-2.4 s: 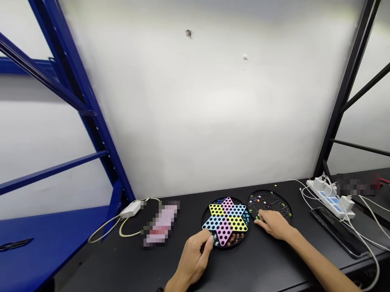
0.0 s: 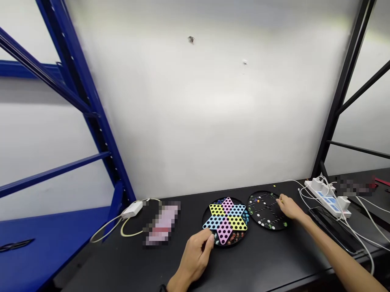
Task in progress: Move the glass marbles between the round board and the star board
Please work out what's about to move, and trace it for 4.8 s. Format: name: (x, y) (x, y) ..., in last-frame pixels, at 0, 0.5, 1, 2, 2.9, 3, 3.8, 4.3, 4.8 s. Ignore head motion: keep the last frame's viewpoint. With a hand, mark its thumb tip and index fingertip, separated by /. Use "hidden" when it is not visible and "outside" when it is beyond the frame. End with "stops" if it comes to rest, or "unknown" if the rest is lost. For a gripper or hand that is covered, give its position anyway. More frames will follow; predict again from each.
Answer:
handful of yellow glass marbles: hidden (257, 199) hidden hidden (208, 214) stops
right hand: (276, 200)/(278, 203) (258, 190)/(254, 195) unknown

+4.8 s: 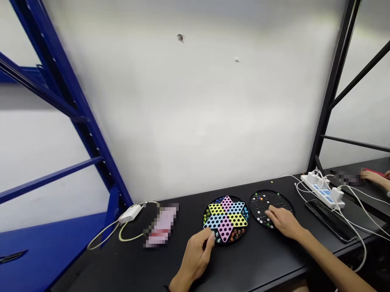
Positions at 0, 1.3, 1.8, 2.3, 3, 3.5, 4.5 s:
handful of green glass marbles: hidden hidden (269, 185) hidden hidden hidden (236, 200)
right hand: (267, 212)/(273, 221) (271, 193)/(271, 190) (266, 182)/(264, 188) (251, 193)/(252, 194) (228, 196)/(230, 194) (226, 199)/(227, 201) (252, 197)/(251, 198)

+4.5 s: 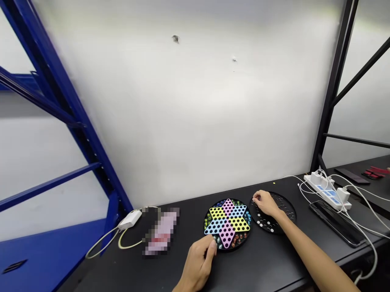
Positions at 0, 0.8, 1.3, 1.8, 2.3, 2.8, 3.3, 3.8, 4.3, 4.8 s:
round board with black underside and printed face: (274, 213) (274, 213) (277, 211) (242, 209) (228, 224) (228, 225) (229, 226) (228, 225) (231, 223) (279, 206)
left hand: (213, 240)/(211, 259) (228, 255)/(235, 251) unknown
right hand: (254, 198)/(253, 199) (262, 214)/(261, 209) (268, 222)/(267, 223) (262, 182)/(260, 187) (238, 199)/(237, 198) (230, 225)/(231, 203) (235, 215)/(233, 206) (239, 207)/(241, 204) (244, 195)/(244, 199) (267, 210)/(267, 210)

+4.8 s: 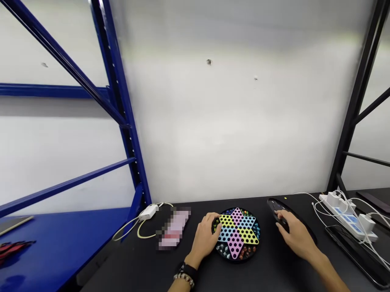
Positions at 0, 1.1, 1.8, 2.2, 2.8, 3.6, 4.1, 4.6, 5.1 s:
left hand: (219, 224)/(221, 218) (220, 226)/(222, 217) (221, 224)/(223, 219) (221, 224)/(223, 221) (222, 223)/(225, 224) stops
right hand: (278, 224)/(278, 224) (242, 209)/(244, 215) (244, 212)/(246, 218) (245, 213)/(248, 219) (248, 217)/(250, 226) (248, 217)/(249, 224) (248, 217)/(249, 224) (250, 218)/(250, 226) (247, 216)/(249, 225)

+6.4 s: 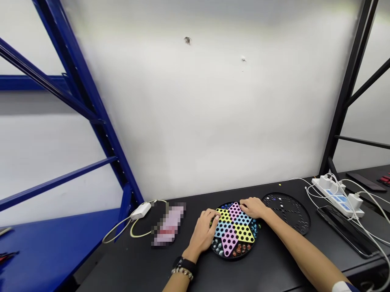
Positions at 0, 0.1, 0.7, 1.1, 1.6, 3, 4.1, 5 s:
right hand: (242, 205)/(244, 210) (241, 205)/(244, 211) (238, 205)/(246, 215) (239, 204)/(248, 215) (239, 204)/(249, 216) (249, 198)/(248, 203) (251, 209)/(248, 212) (263, 219)/(262, 220)

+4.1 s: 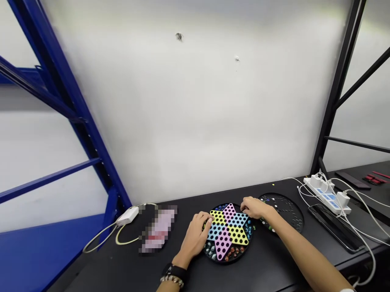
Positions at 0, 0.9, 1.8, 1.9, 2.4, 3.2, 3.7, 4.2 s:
colorful star board: (227, 232) (226, 231) (226, 230) (225, 231) (225, 232) (221, 224) (221, 224) (220, 228)
handful of yellow glass marbles: hidden hidden hidden hidden hidden (205, 232) (204, 234) (204, 240)
left hand: (211, 217)/(215, 220) (211, 217)/(214, 219) (220, 216)/(223, 204) (219, 215)/(220, 204) (217, 218)/(214, 210) (215, 204)/(215, 205) (209, 208)/(211, 207) (208, 213)/(210, 215)
right hand: (245, 210)/(242, 213) (256, 219)/(256, 221) (237, 233)/(238, 219) (234, 227)/(237, 218) (223, 236)/(233, 213) (224, 217)/(227, 203) (224, 220)/(223, 204) (224, 224)/(223, 207)

